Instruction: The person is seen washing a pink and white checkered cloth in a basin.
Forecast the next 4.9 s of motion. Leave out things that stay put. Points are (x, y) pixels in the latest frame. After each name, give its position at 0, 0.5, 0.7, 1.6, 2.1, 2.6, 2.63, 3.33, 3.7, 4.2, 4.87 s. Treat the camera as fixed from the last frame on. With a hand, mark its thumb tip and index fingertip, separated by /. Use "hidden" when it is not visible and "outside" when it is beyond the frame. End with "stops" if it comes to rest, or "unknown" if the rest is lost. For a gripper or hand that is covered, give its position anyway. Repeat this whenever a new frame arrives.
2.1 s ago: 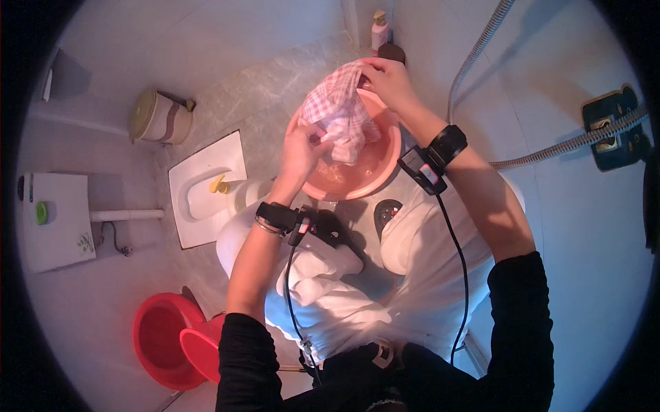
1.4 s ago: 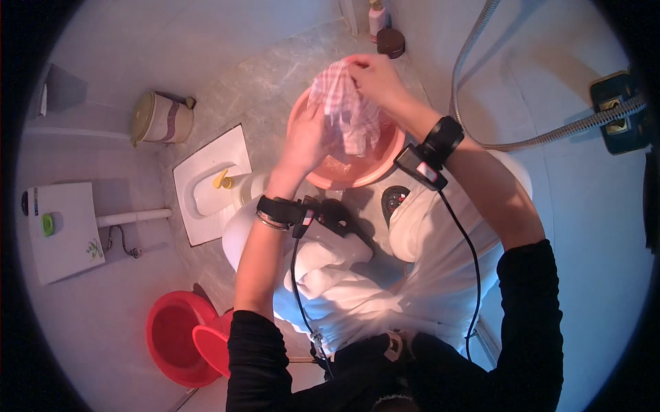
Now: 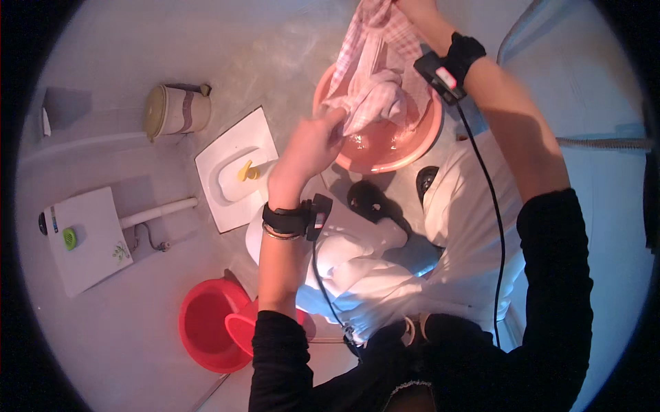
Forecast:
pink and white checkered cloth: (376, 67) (361, 68) (352, 69) (388, 73) (374, 79) (375, 81) (376, 80) (395, 81) (380, 75) (350, 88) (350, 103)
left hand: (342, 139)/(342, 124) (383, 117)/(353, 91) (380, 113)/(353, 92) (355, 155)/(363, 139) (369, 151)/(356, 127) (385, 145)/(374, 135) (384, 144)/(374, 134) (356, 143)/(348, 137) (338, 144)/(328, 135) (368, 108)/(335, 86) (305, 93)/(314, 86)
right hand: outside (332, 16)/(324, 16) (327, 16)/(318, 15) outside outside (355, 2)/(352, 5) (357, 0)/(354, 2) outside outside (305, 29)/(300, 28) (363, 59)/(360, 46)

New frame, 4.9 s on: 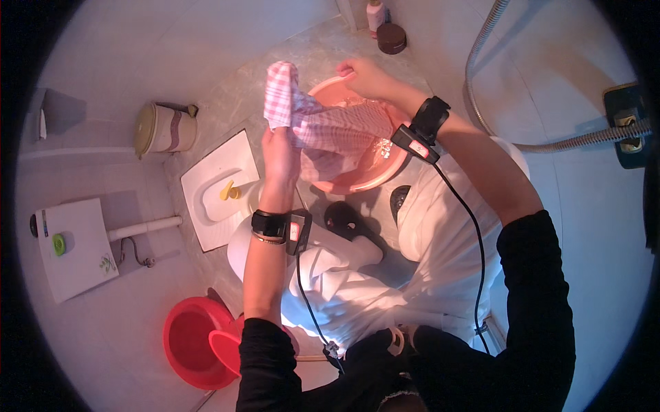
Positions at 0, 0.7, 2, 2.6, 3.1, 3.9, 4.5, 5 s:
pink and white checkered cloth: (325, 126) (299, 105) (338, 84) (297, 102) (316, 104) (296, 122) (304, 131) (307, 133)
left hand: (284, 117)/(292, 110) (262, 97)/(276, 85) (295, 123)/(291, 114) (229, 103)/(242, 92) (241, 79)/(258, 83) (244, 101)/(233, 96) (207, 133)/(198, 131) (191, 142)/(182, 143)
right hand: (338, 84)/(335, 72) (339, 133)/(314, 110) (363, 30)/(356, 29) (332, 52)/(336, 48) (363, 62)/(374, 57) (349, 122)/(352, 132) (404, 76)/(399, 82) (429, 66)/(428, 68)

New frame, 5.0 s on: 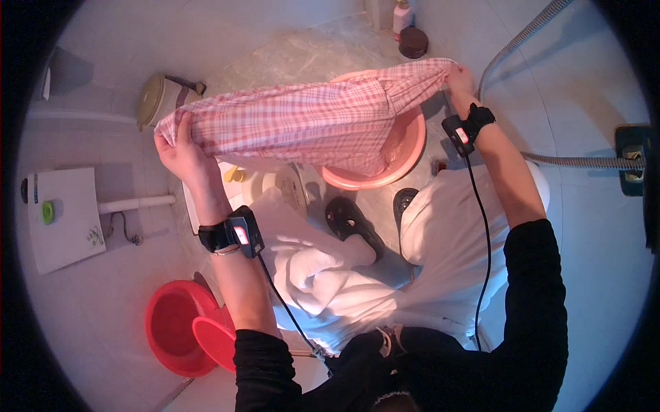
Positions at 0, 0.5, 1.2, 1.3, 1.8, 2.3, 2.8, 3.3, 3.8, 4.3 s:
pink and white checkered cloth: (315, 118) (318, 98) (359, 91) (360, 92) (325, 101) (319, 102) (327, 106) (350, 108) (340, 106) (355, 95)
left hand: (186, 114)/(176, 114) (270, 65)/(253, 59) (320, 98)/(305, 81) (316, 95)/(301, 78) (245, 77)/(241, 72) (278, 77)/(269, 65) (305, 83)/(294, 67) (299, 85)/(293, 62) (306, 86)/(251, 78) (360, 121)/(335, 105)
right hand: (451, 66)/(449, 68) (394, 26)/(380, 31) (413, 26)/(407, 32) (412, 36)/(411, 40) (426, 74)/(427, 70) (399, 71)/(408, 55) (346, 104)/(355, 79) (364, 73)/(364, 79) (367, 78)/(368, 81) (381, 78)/(361, 72)

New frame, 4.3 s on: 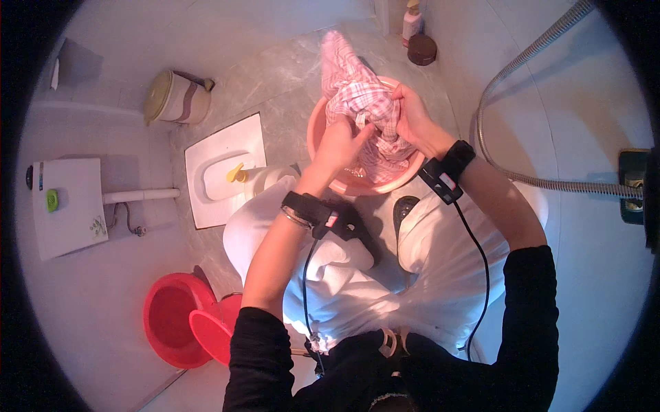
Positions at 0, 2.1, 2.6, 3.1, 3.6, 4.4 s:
pink and white checkered cloth: (366, 108) (365, 128) (366, 131) (377, 133) (357, 128) (345, 113)
left hand: (369, 133)/(347, 116) (306, 125)/(304, 121) (311, 124)/(310, 119) (348, 130)/(333, 122) (292, 120)/(290, 121) (278, 96)/(276, 97)
right hand: (391, 94)/(372, 87) (429, 87)/(435, 85) (374, 113)/(368, 96) (358, 123)/(353, 113) (400, 84)/(399, 80) (381, 82)/(401, 62)

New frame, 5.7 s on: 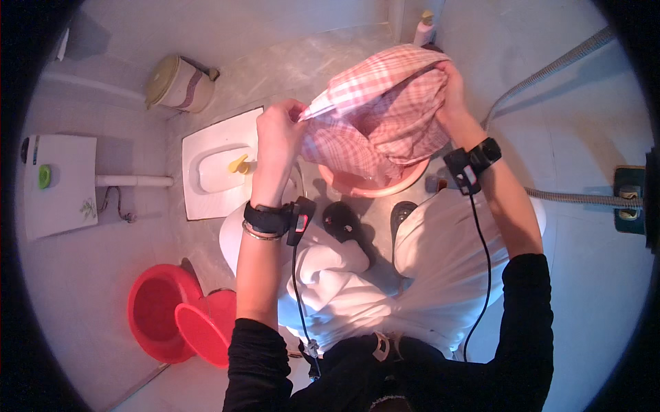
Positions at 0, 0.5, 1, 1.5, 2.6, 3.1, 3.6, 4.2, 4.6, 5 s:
pink and white checkered cloth: (376, 113) (369, 120) (374, 110) (384, 67) (378, 51) (340, 114) (335, 101) (363, 104) stops
left hand: (309, 118)/(304, 108) (285, 100)/(290, 89) (316, 125)/(303, 101) (320, 107)/(313, 106) (371, 112)/(349, 79) (260, 100)/(270, 93) (268, 85)/(276, 76) (289, 104)/(280, 94) (288, 103)/(288, 92) (270, 91)/(274, 83)
right hand: (438, 65)/(426, 63) (452, 82)/(446, 87) (428, 66)/(415, 67) outside outside (381, 78)/(376, 70) (367, 81)/(361, 70) (422, 47)/(434, 38) (439, 53)/(430, 60) (445, 60)/(435, 53)

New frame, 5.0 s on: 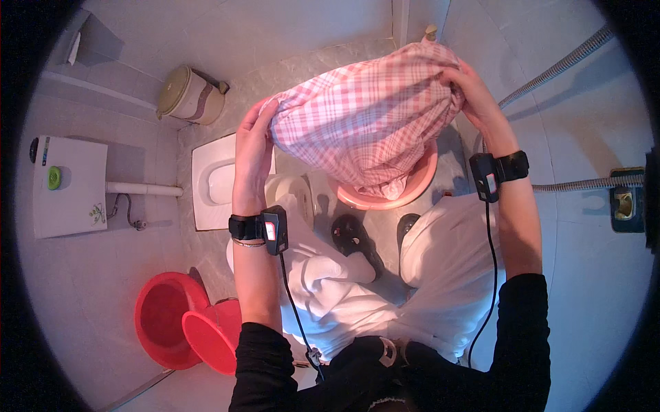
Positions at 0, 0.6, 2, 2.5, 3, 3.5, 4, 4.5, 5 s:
pink and white checkered cloth: (366, 118) (361, 125) (414, 136) (394, 122) (359, 128) (351, 143) (364, 123) (395, 155) (382, 154)
left hand: (274, 103)/(279, 96) (266, 105)/(260, 87) (312, 121)/(312, 115) (343, 110)/(343, 107) (277, 90)/(288, 87) (271, 97)/(287, 88) (285, 119)/(267, 97) (372, 159)/(357, 132) (246, 153)/(233, 141)
right hand: (444, 67)/(434, 61) (451, 81)/(437, 58) (444, 55)/(422, 52) (433, 50)/(418, 53) (412, 103)/(415, 67) (400, 136)/(416, 120) (434, 67)/(427, 69) (421, 124)/(433, 112) (398, 184)/(385, 160)

